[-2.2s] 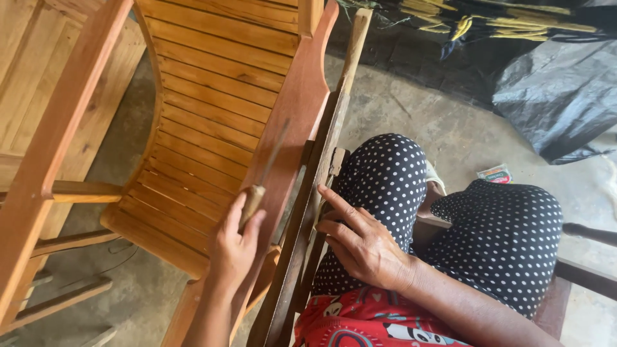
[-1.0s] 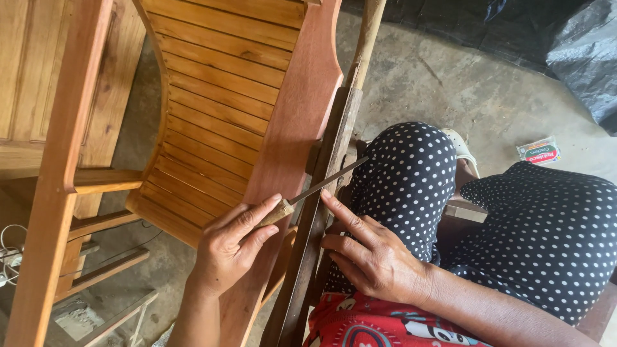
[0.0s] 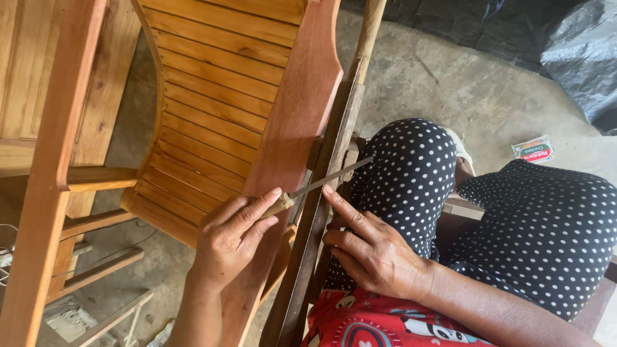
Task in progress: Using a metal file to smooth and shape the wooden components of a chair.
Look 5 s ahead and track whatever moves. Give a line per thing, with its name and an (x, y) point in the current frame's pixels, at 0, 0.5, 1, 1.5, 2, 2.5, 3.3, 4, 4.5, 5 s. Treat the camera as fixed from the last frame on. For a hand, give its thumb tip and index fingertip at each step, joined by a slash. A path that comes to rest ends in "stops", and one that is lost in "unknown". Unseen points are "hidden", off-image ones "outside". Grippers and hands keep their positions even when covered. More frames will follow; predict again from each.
metal file with wooden handle: (308, 189) (308, 187) (316, 189) (318, 189) (320, 184) (321, 189) (332, 182) (307, 230) (303, 227) (303, 217)
left hand: (275, 219)/(275, 190) (256, 225)/(286, 200) (257, 238)/(297, 202) (271, 235)/(297, 198) (273, 234)/(301, 199) (279, 248)/(300, 207) (294, 242)/(314, 200) (278, 288)/(295, 243) (276, 288)/(289, 243) (269, 272)/(284, 230)
right hand: (338, 254)/(330, 238) (411, 142)/(411, 129) (373, 38)/(349, 49) (378, 35)/(345, 67) (376, 33)/(348, 66) (376, 33)/(348, 63) (376, 38)/(348, 68) (376, 41)/(347, 67) (378, 39)/(344, 62) (379, 33)/(353, 66)

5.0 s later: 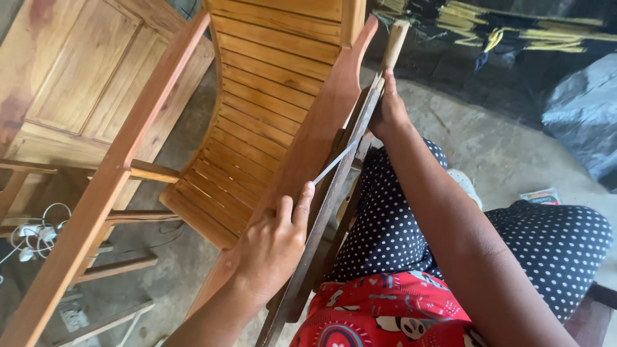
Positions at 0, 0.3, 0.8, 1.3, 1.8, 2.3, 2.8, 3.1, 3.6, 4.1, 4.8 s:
metal file with wooden handle: (319, 177) (324, 174) (337, 160) (343, 158) (330, 171) (324, 183) (268, 214) (315, 184) (334, 161) (337, 159) (341, 160)
left hand: (285, 222)/(304, 183) (292, 213)/(311, 176) (302, 203)/(322, 168) (308, 200)/(326, 162) (293, 218)/(315, 178) (297, 222)/(316, 185) (241, 264)/(262, 218) (291, 218)/(299, 191) (315, 192)/(325, 163) (314, 187)/(326, 160) (309, 196)/(330, 168)

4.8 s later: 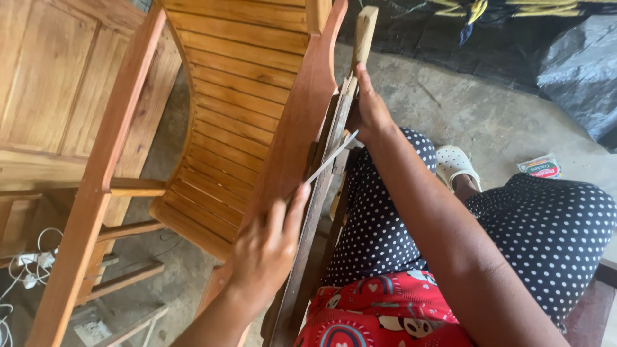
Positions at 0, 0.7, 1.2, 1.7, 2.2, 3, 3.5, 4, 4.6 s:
metal file with wooden handle: (313, 176) (314, 173) (298, 201) (316, 175) (323, 170) (315, 178) (319, 174) (263, 205) (304, 168)
left hand: (283, 217)/(301, 188) (281, 220)/(300, 184) (267, 249)/(282, 210) (280, 230)/(299, 189) (292, 219)/(310, 179) (284, 224)/(301, 188) (285, 221)/(305, 182) (248, 241)/(252, 216) (285, 203)/(284, 176)

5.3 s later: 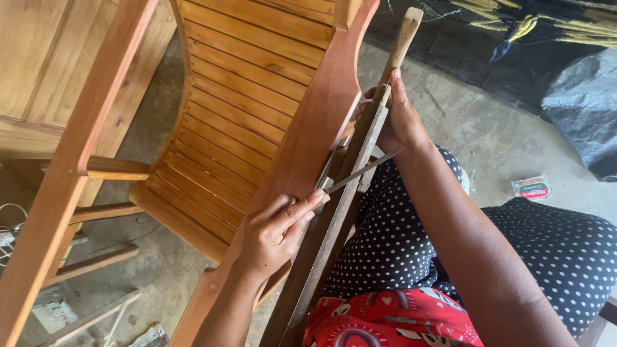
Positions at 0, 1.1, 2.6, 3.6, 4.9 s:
metal file with wooden handle: (339, 184) (344, 188) (363, 185) (330, 219) (336, 184)
left hand: (313, 214)/(319, 191) (312, 237)/(334, 197) (328, 242)/(348, 197) (299, 268)/(322, 230) (315, 218)/(325, 189)
right hand: (401, 70)/(367, 94) (403, 70)/(372, 93) (399, 70)/(372, 83) (403, 70)/(374, 84) (395, 72)/(364, 94)

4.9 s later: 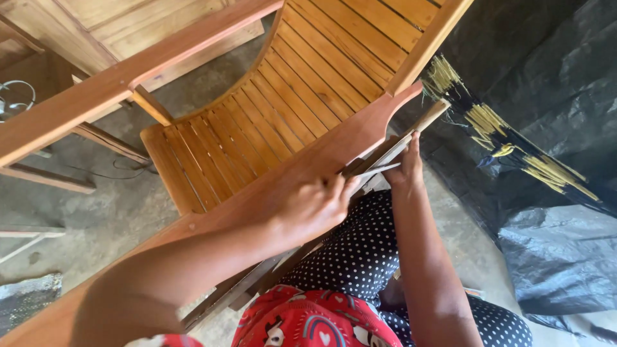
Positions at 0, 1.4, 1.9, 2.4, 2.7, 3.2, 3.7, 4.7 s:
metal file with wooden handle: (359, 175) (262, 150) (309, 130) (317, 136) stops
left hand: (329, 194)/(349, 175) (251, 173)/(245, 147) (304, 140)/(296, 146) (310, 147)/(305, 156) stops
right hand: (420, 134)/(391, 138) (435, 135)/(395, 133) (410, 173)/(415, 159) (365, 203)/(376, 170) (354, 202)/(367, 165) (349, 210)/(357, 172) (350, 205)/(356, 168) (351, 210)/(356, 174)

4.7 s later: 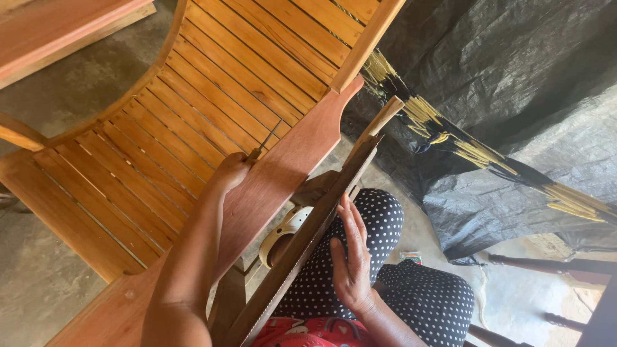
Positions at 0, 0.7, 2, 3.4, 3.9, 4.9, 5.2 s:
metal file with wooden handle: (261, 146) (262, 145) (266, 140) (266, 139) (265, 137) (286, 205) (311, 196)
left hand: (255, 160)/(251, 169) (253, 159)/(251, 167) (259, 150)/(251, 165) (259, 149)/(252, 163) (258, 149)/(251, 162) (274, 235)/(272, 225) (294, 228)/(297, 199)
right hand: (337, 242)/(341, 207) (335, 240)/(341, 208) (405, 319)/(363, 248) (395, 294)/(371, 258) (406, 270)/(374, 259) (342, 211)/(365, 181) (344, 207)/(365, 181)

